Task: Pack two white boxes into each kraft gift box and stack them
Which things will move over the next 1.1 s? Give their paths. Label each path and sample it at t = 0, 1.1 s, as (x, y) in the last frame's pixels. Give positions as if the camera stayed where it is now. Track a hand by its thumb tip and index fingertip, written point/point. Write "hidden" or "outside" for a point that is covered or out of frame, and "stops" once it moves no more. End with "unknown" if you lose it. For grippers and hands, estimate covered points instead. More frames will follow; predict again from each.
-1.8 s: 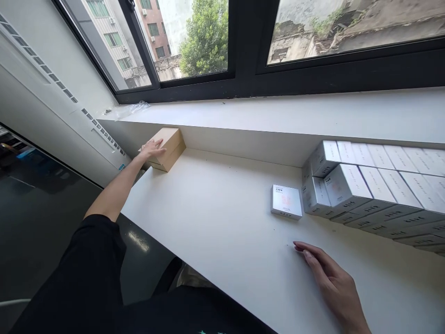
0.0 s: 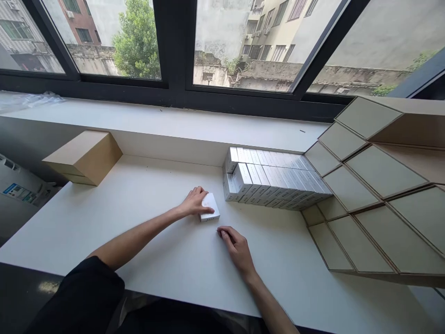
small white box: (209, 207) (215, 190)
left hand: (215, 210)/(210, 193) (228, 207)/(218, 178)
right hand: (224, 230)/(218, 231) (224, 213)/(225, 199)

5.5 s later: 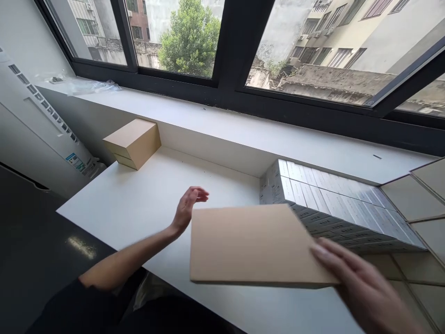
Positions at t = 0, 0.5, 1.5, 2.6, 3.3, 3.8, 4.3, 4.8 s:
kraft gift box with hinged lid: (254, 246) (222, 240) (223, 263) (216, 235) (212, 235) (211, 234) (212, 234) (214, 235)
small white box: hidden (277, 195) (277, 195) (265, 198) (233, 245) (222, 245) (227, 251) (232, 256)
left hand: (197, 189)/(203, 193) (193, 226)/(184, 224) (182, 222)/(186, 227) (200, 176)/(194, 183) (200, 175)/(191, 184) (200, 175)/(192, 183) stops
right hand: (316, 244)/(312, 250) (257, 254)/(262, 274) (268, 256)/(257, 253) (277, 206)/(276, 198) (259, 267)/(240, 258) (217, 258)/(208, 246) (209, 266)/(214, 262) (256, 194)/(254, 190)

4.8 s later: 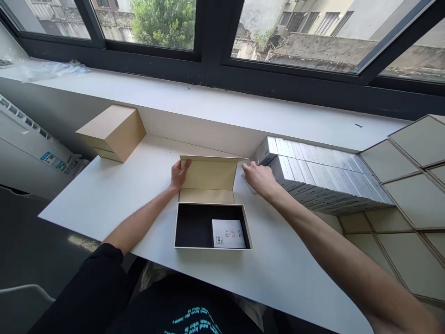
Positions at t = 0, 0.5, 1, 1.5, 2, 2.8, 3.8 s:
small white box: (252, 178) (255, 171) (226, 235) (232, 235) stops
small white box: (266, 150) (266, 150) (266, 150) (266, 150) (266, 149) (269, 131) (194, 234)
right hand: (248, 172)/(246, 169) (251, 164)/(251, 159) (209, 234)/(211, 236) (221, 206)/(220, 211) (260, 148)/(274, 142) (277, 135)/(278, 126) (138, 332)/outside

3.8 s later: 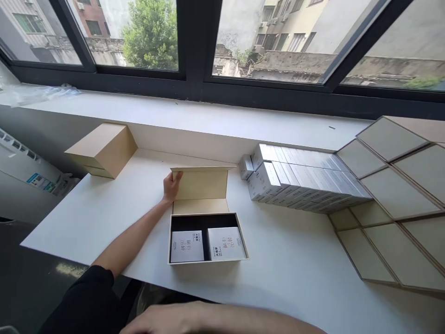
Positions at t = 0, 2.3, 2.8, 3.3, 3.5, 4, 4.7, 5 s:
small white box: (246, 167) (246, 167) (246, 167) (246, 167) (246, 167) (247, 168) (241, 153) (196, 220)

